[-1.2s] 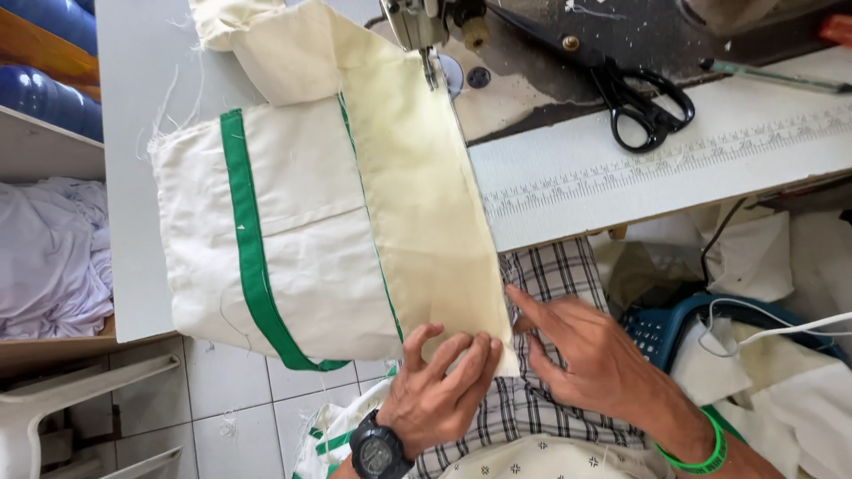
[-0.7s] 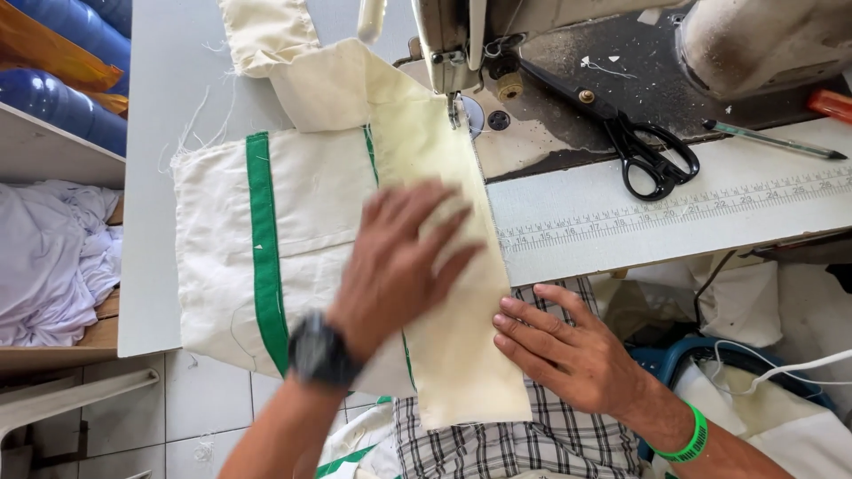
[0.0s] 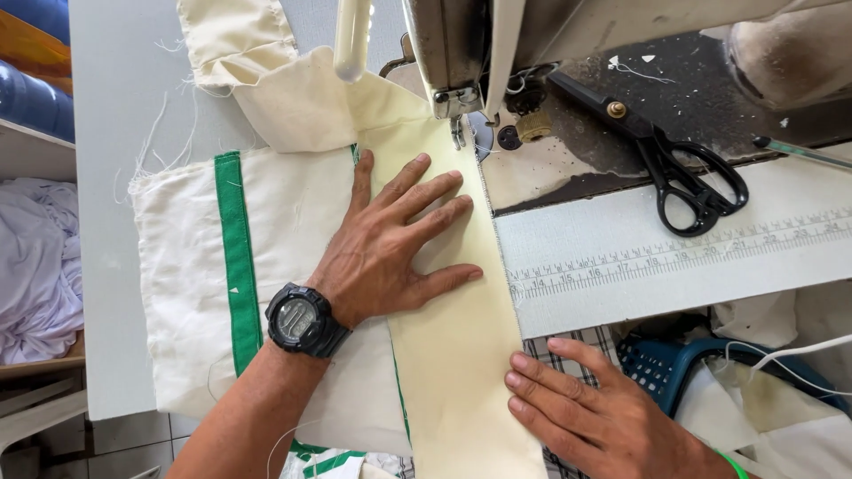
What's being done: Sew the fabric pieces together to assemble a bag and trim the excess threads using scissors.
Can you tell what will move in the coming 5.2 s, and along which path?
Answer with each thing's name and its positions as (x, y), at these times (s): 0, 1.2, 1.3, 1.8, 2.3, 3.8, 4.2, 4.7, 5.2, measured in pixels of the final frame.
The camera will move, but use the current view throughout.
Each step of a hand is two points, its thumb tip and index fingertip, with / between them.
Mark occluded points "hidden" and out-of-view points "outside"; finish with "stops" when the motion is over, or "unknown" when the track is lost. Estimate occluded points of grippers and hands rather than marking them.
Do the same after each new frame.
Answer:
cream fabric bag with green straps: (339, 273) (342, 227) (338, 221) (323, 180) (329, 170) (331, 147) (336, 140) (330, 111) (316, 80)
left hand: (480, 273)/(468, 210) (466, 190)/(456, 135) (461, 175)/(465, 118) (442, 132)/(451, 77) (512, 297)/(481, 219) (497, 283)/(491, 240) (495, 277)/(482, 235) (478, 242)/(470, 196) (469, 201)/(461, 159)
right hand: (549, 464)/(510, 408) (523, 316)/(498, 317) (516, 312)/(497, 306) (507, 266)/(484, 264) (508, 249)/(489, 239) (515, 331)/(515, 298) (513, 325)/(519, 290) (499, 285)/(505, 252) (491, 248)/(489, 210)

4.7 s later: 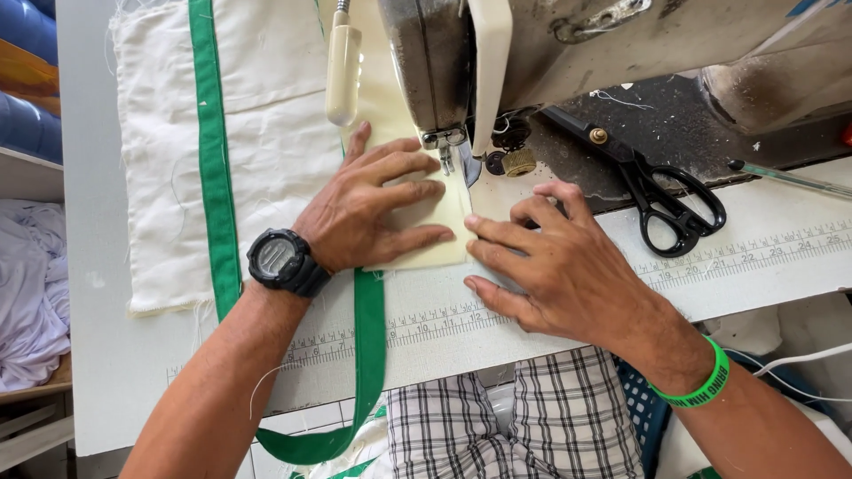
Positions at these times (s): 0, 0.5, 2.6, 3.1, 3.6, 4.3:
cream fabric bag with green straps: (296, 113) (281, 83) (252, 56) (250, 58) (122, 204) (145, 332)
black scissors: (630, 165) (630, 165) (630, 165) (630, 165) (630, 165) (572, 295)
left hand: (449, 240)/(440, 195) (439, 200)/(431, 160) (413, 135)/(419, 91) (411, 137)/(417, 101) (271, 137)/(269, 103) (324, 257)/(302, 223)
right hand: (469, 281)/(474, 249) (461, 246)/(458, 209) unknown

